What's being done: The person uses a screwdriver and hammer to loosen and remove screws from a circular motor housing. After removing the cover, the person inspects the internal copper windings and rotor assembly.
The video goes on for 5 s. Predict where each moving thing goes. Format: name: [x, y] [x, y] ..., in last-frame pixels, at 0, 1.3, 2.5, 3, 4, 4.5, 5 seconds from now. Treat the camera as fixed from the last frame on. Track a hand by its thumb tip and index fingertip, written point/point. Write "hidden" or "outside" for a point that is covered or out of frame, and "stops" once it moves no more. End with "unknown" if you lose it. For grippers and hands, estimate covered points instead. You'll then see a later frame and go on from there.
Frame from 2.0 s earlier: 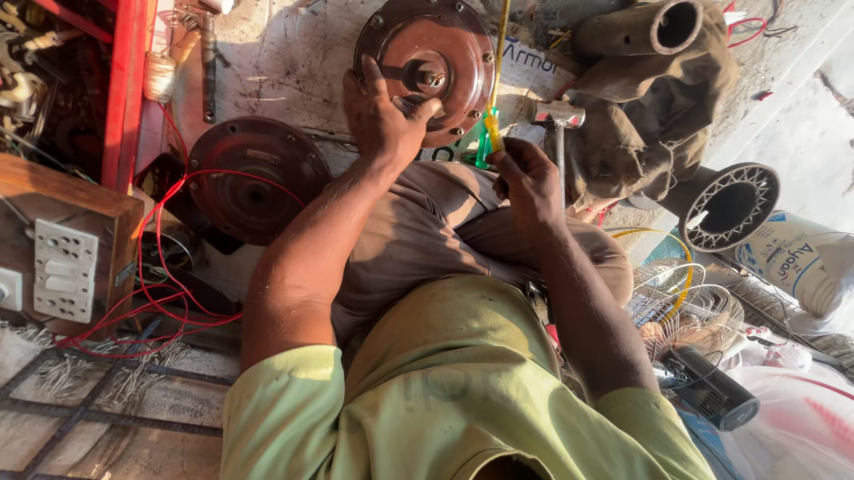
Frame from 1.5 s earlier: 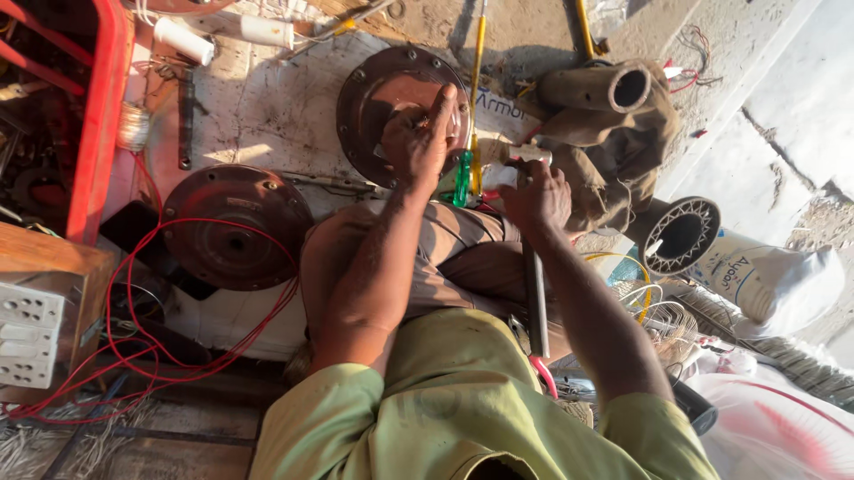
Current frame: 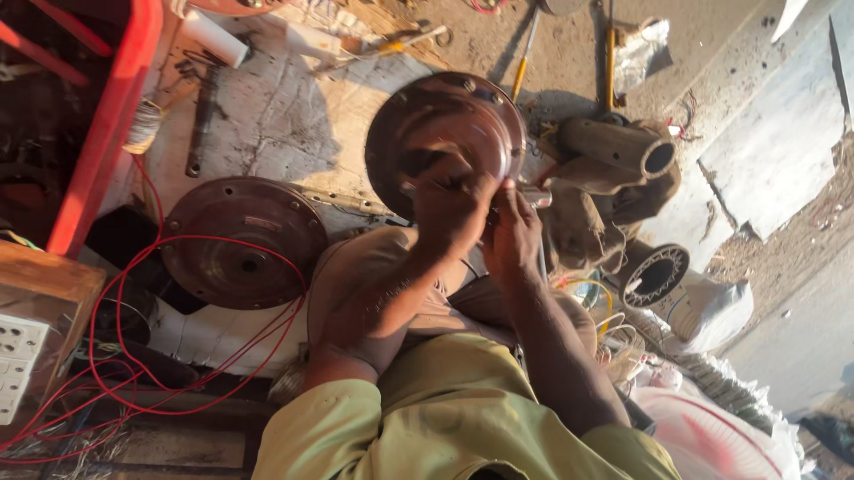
brown circular motor housing with shaft: [444, 147] [479, 160] [486, 155] [489, 160] [500, 167] [466, 165] [496, 254]
small yellow-handled screwdriver: hidden [512, 191] [449, 227] [453, 222] [523, 205] [504, 246] [488, 327]
left hand: [486, 160]/[469, 189] [489, 175]/[487, 165] [485, 152]/[466, 155] [482, 153]/[469, 169] [550, 179]/[534, 165] [528, 168]/[493, 188] [560, 302]/[542, 302]
right hand: [516, 173]/[495, 172] [492, 205]/[511, 181] [422, 239]/[419, 220] [426, 233]/[424, 208] [481, 211]/[481, 196] [519, 193]/[501, 187] [476, 220]/[468, 208]

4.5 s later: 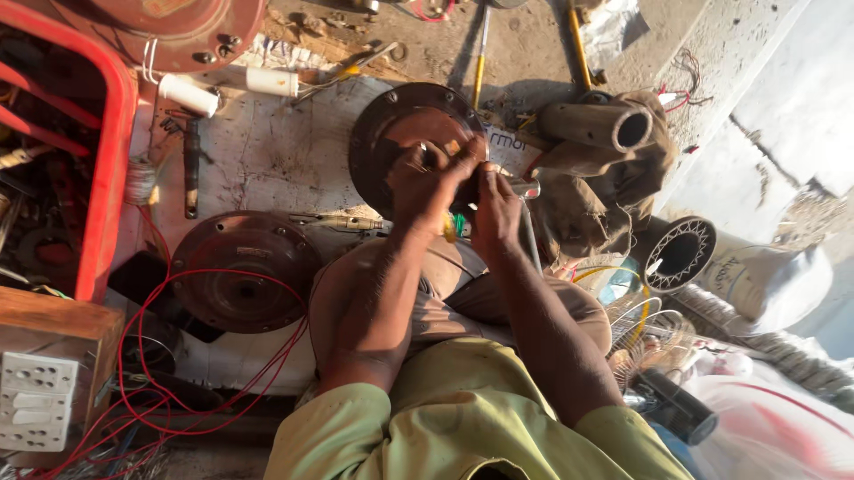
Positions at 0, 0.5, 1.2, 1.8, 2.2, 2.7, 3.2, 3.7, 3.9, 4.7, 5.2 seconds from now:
brown circular motor housing with shaft: [418, 152] [461, 234] [409, 151] [386, 155] [379, 136] [424, 145] [410, 155] [372, 146] [380, 126] [419, 153] [416, 148]
small yellow-handled screwdriver: [447, 221] [458, 311] [437, 224] [412, 230] [407, 207] [454, 240] [437, 235] [412, 195] [410, 205] [412, 231] [414, 248]
hammer with dark metal handle: [527, 237] [527, 237] [535, 289] [604, 165] [509, 262] [352, 224] [352, 224] [352, 224] [352, 224] [580, 175] [575, 258]
left hand: [466, 139]/[439, 167] [529, 272]/[514, 275] [449, 163]/[429, 167] [424, 167]/[407, 174] [408, 141]/[382, 156] [480, 185]/[457, 198] [450, 176]/[438, 187] [408, 130]/[385, 138] [419, 142]/[396, 154] [462, 207]/[442, 206] [457, 193]/[439, 197]
right hand: [486, 170]/[472, 168] [437, 204]/[430, 194] [509, 238]/[531, 209] [639, 112]/[645, 101] [506, 217]/[523, 174] [491, 112]/[487, 106] [447, 91]/[447, 87] [431, 209]/[420, 202] [449, 232]/[449, 232] [661, 146]/[661, 122] [569, 222]/[562, 201]

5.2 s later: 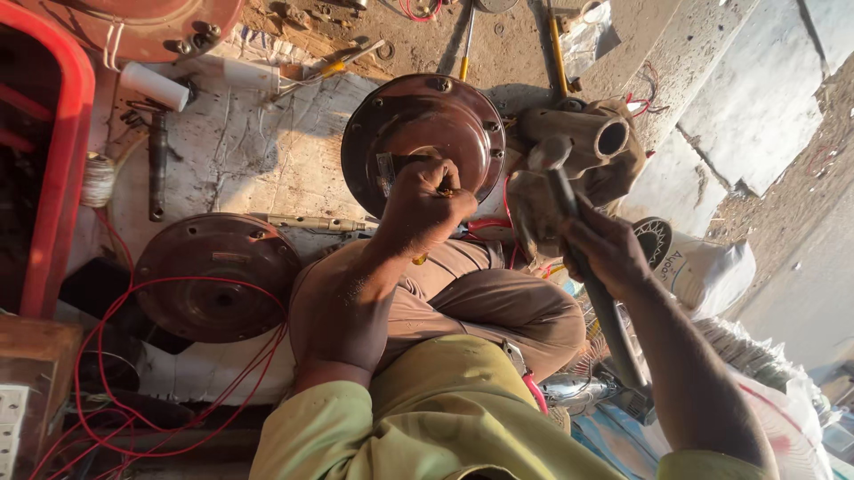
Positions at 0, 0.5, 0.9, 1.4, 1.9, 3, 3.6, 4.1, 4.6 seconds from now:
brown circular motor housing with shaft: [423, 151] [443, 169] [471, 216] [397, 131] [403, 154] [385, 154] [486, 231] [423, 143] [381, 148]
small yellow-handled screwdriver: [422, 253] [458, 272] [472, 308] [434, 199] [428, 233] [412, 238] [472, 323] [433, 242] [416, 200]
hammer with dark metal handle: [590, 263] [556, 286] [534, 302] [534, 302] [521, 267] [551, 297] [528, 329] [528, 329] [511, 252]
left hand: [465, 197]/[447, 201] [495, 210]/[477, 218] [519, 253]/[504, 257] [428, 151]/[403, 162] [450, 172]/[433, 174] [428, 180]/[405, 194] [544, 285]/[516, 286] [480, 183]/[477, 185] [418, 142]/[394, 151]
right hand: [566, 221]/[555, 200] [513, 184]/[502, 174] [455, 159]/[455, 146] [427, 257]/[422, 250] [497, 228]/[514, 210] [521, 233]/[518, 209] [489, 130]/[481, 127] [550, 248]/[547, 227] [489, 219]/[492, 212]

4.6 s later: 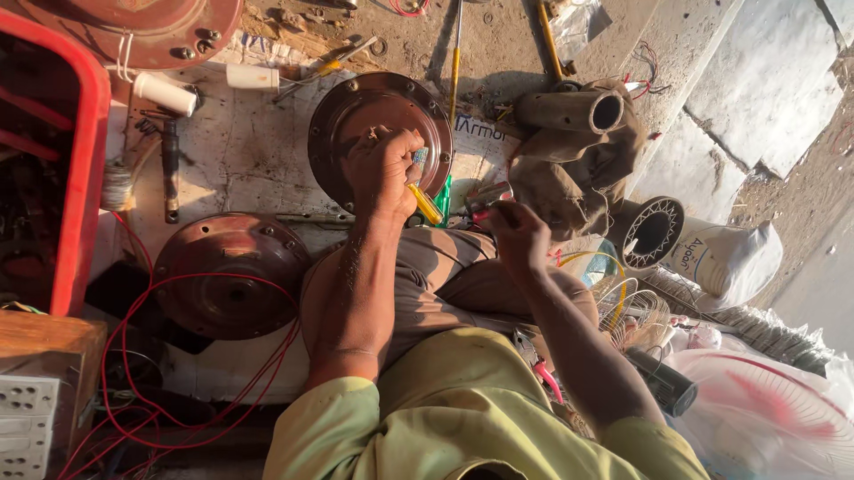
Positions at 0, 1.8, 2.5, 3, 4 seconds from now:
brown circular motor housing with shaft: [380, 144] [485, 338] [524, 357] [533, 269] [479, 234]
small yellow-handled screwdriver: [416, 193] [367, 356] [473, 346] [480, 278] [530, 161]
hammer with dark metal handle: [504, 233] [527, 255] stops
dark flanged metal cylinder with patterned rim: [645, 231] outside hidden hidden hidden
left hand: [416, 137]/[393, 146] [448, 358]/[429, 372] [545, 311]/[506, 319] [531, 261]/[518, 254] [471, 236]/[473, 226]
right hand: [495, 214]/[497, 207] [798, 265]/[810, 260] [502, 191]/[484, 180] [505, 289]/[484, 265] [518, 175]/[526, 166]

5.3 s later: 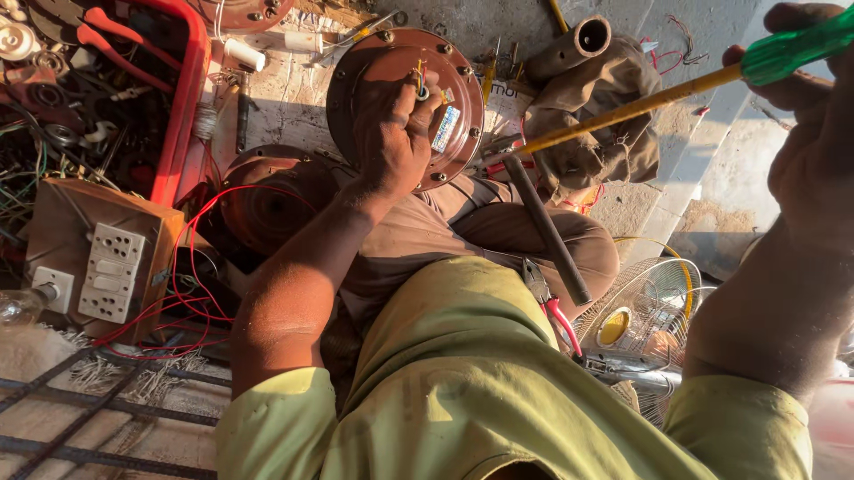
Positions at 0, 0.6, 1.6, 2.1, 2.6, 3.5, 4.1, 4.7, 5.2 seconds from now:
brown circular motor housing with shaft: [404, 109] [404, 108] [421, 112] [427, 112] [412, 112] [414, 104] [410, 114] [403, 120] [410, 111]
long green-handled screwdriver with yellow shaft: [667, 96] [666, 91] outside [730, 101] [695, 93] [650, 112] [591, 116] [567, 53] [619, 80]
left hand: [436, 96]/[432, 73] [439, 96]/[431, 76] [529, 110]/[562, 41] [403, 100]/[411, 41] [437, 111]/[440, 83] [448, 102]/[446, 87] [435, 108]/[435, 86] [435, 105]/[429, 88] [438, 112]/[430, 97]
right hand: [835, 75]/[791, 52] [826, 89]/[806, 86] outside outside [831, 79]/[807, 73] [797, 46]/outside [750, 3]/outside outside outside

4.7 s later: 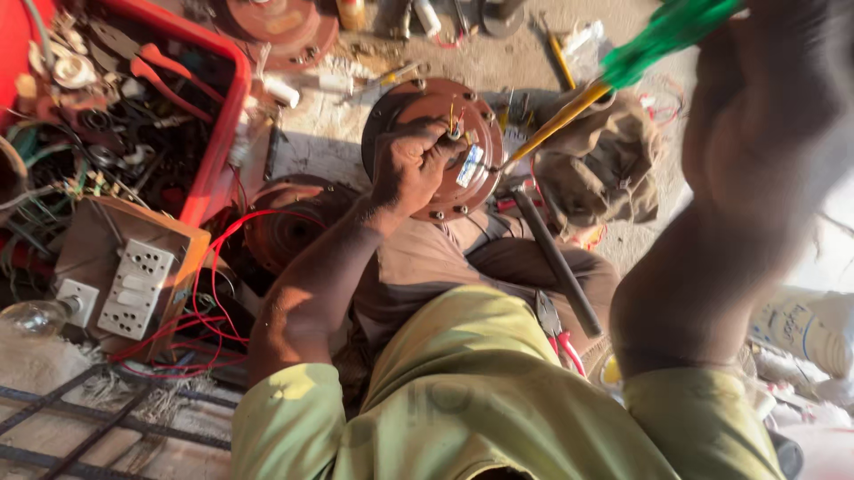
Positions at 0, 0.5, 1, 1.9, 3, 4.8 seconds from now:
brown circular motor housing with shaft: [432, 149] [438, 142] [442, 139] [445, 140] [440, 124] [431, 138]
long green-handled screwdriver with yellow shaft: [587, 97] [635, 121] [641, 91] [634, 90] [744, 94] hidden
left hand: [460, 137]/[456, 122] [461, 144]/[455, 130] [469, 142]/[468, 114] [461, 138]/[462, 125] [463, 126]/[415, 62] [455, 152]/[460, 130]
right hand: [719, 52]/[701, 12] [736, 59]/[760, 25] [690, 75]/[753, 27] [621, 107]/[663, 58] outside/[830, 99] unknown

